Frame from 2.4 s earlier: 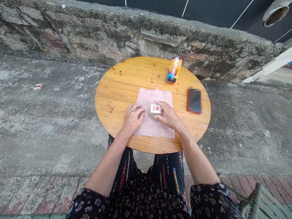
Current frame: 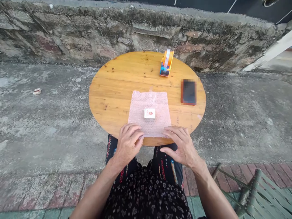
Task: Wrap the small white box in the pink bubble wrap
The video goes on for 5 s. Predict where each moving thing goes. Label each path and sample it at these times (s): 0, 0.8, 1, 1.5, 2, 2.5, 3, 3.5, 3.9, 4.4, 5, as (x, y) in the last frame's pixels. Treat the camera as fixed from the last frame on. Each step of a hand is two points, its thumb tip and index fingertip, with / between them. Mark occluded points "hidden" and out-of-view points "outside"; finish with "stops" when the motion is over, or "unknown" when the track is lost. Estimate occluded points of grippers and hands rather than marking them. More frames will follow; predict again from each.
pink bubble wrap sheet: (149, 114) (150, 107) stops
left hand: (141, 136)/(145, 136) (143, 112)/(143, 113) (148, 112)/(146, 112) (146, 111)/(145, 111) (144, 111)/(145, 111) (145, 110)/(145, 106) (135, 109)/(135, 105) (132, 129)/(134, 128) (135, 118)/(134, 118) (141, 116)/(136, 115) (143, 111)/(143, 111)
right hand: (161, 148)/(162, 134) (163, 111)/(163, 112) (162, 110)/(162, 111) (161, 110)/(162, 111) (165, 109)/(165, 104) (152, 118)/(145, 113) (151, 117)/(145, 114) (152, 117)/(146, 114) (151, 116)/(147, 116) stops

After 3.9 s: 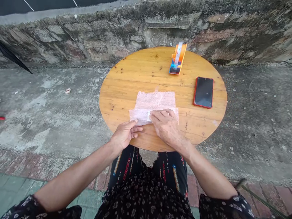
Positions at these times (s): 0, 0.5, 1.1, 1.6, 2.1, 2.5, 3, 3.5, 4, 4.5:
pink bubble wrap sheet: (155, 109) (157, 108) (157, 108) (158, 107) (158, 108) stops
left hand: (138, 120)/(138, 120) (144, 118)/(140, 117) (146, 113)/(147, 113) (148, 116)/(147, 116) (147, 112)/(145, 111) (150, 112)/(147, 112) (151, 114)/(152, 114) (148, 117)/(157, 115) (149, 117)/(158, 117) (149, 122)/(155, 119)

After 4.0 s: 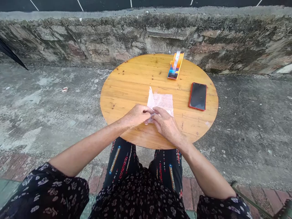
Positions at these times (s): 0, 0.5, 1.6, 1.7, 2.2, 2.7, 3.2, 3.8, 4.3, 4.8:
pink bubble wrap sheet: (160, 106) (159, 106) (158, 109) (158, 109) (158, 109) (155, 107) (152, 106) stops
left hand: (149, 116)/(157, 116) (149, 120)/(154, 118) (150, 121)/(154, 119) (150, 121)/(153, 119) (150, 120)/(153, 121) (150, 120)/(152, 122) (150, 120)/(153, 121) (149, 120)/(153, 121) (149, 120)/(152, 121) (149, 116)/(150, 117)
right hand: (155, 119)/(150, 119) (154, 119)/(151, 120) (169, 117)/(175, 122) (167, 117)/(174, 123) (164, 118)/(167, 120) (157, 114)/(161, 118) (154, 114)/(154, 119) (156, 119)/(150, 118) (154, 120)/(151, 117) (153, 120)/(151, 117)

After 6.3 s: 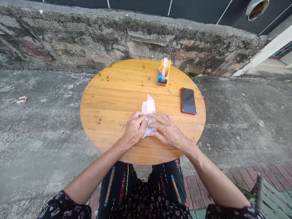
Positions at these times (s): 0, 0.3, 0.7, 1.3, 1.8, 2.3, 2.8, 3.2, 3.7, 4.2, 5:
left hand: (147, 118)/(150, 121) (145, 119)/(147, 112) (145, 120)/(149, 116) (147, 138)/(152, 129) (148, 136)/(153, 131) (149, 132)/(150, 133) stops
right hand: (150, 133)/(148, 127) (150, 133)/(147, 127) (150, 133)/(147, 127) (151, 132)/(148, 126) (150, 133)/(149, 126) (156, 126)/(151, 123) (151, 124)/(147, 122) (151, 124)/(148, 122) (152, 129)/(150, 122) (151, 138)/(150, 123) (151, 133)/(147, 124)

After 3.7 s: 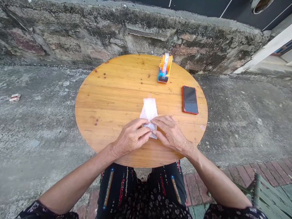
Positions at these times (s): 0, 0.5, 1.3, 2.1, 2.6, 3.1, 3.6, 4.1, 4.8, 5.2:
left hand: (149, 133)/(150, 133) (150, 131)/(150, 132) (149, 132)/(150, 134) (148, 141)/(151, 137) (148, 140)/(151, 136) (150, 136)/(152, 130) (147, 126)/(148, 125) (146, 125)/(147, 125) (141, 114)/(143, 116) (145, 114)/(143, 117)
right hand: (153, 131)/(150, 123) (151, 140)/(150, 124) (151, 135)/(147, 125) (153, 138)/(147, 127) (152, 138)/(146, 127) (150, 134)/(145, 126) (147, 127)/(145, 124) (145, 127)/(146, 123) (145, 134)/(145, 122) (145, 133)/(145, 122)

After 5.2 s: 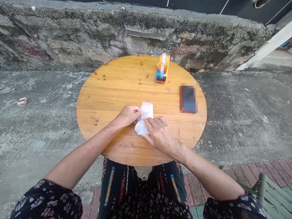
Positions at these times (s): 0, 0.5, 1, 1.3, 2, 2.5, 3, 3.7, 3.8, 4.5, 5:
small white box: hidden hidden hidden hidden hidden hidden (146, 117) (145, 115) (145, 121) (145, 124) (145, 124)
left hand: (143, 114)/(141, 117) (141, 117)/(140, 118) (141, 116)/(137, 118) (137, 116)/(135, 117) (142, 109)/(139, 114) (140, 114)/(138, 116) (137, 114)/(136, 114) (142, 117)/(142, 108) (142, 124)/(142, 115) (141, 127)/(143, 117) (141, 127)/(143, 117)
right hand: (142, 132)/(143, 122) (144, 132)/(144, 121) (143, 128)/(142, 119) (143, 124)/(146, 120) (142, 126)/(142, 118) (144, 125)/(144, 113) (144, 116)/(144, 113) (142, 113)/(146, 114) (142, 118)/(146, 120) (153, 110)/(151, 111) (148, 108)/(147, 109)

